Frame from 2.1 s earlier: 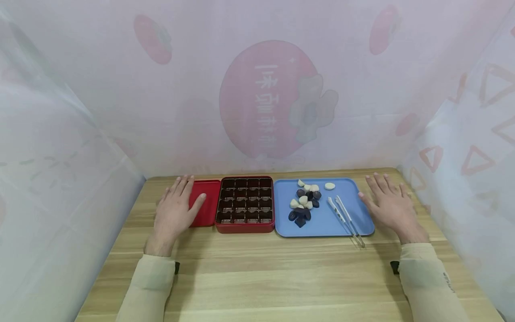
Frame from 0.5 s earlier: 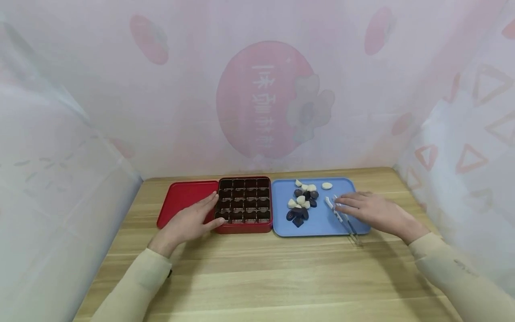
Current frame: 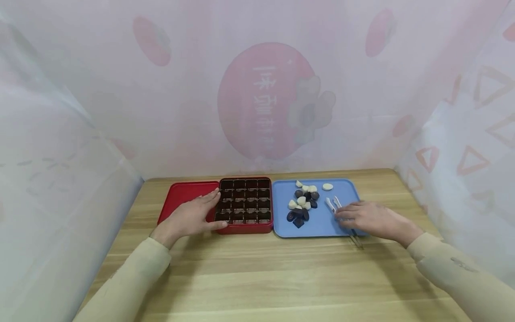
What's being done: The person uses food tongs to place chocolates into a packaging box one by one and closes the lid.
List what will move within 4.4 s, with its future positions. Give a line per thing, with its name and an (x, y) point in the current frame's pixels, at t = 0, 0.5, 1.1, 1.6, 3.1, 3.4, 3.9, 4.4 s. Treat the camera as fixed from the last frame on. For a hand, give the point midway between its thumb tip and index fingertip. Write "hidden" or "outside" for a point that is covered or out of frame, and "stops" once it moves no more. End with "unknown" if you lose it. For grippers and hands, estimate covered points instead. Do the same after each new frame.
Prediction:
metal food tongs with white tips: (343, 220) (341, 212) (340, 184) (335, 188) (303, 202) (305, 201) (308, 198) hidden
right hand: (340, 220) (331, 207) (334, 178) (331, 180) (295, 196) (296, 195) (300, 192) unknown

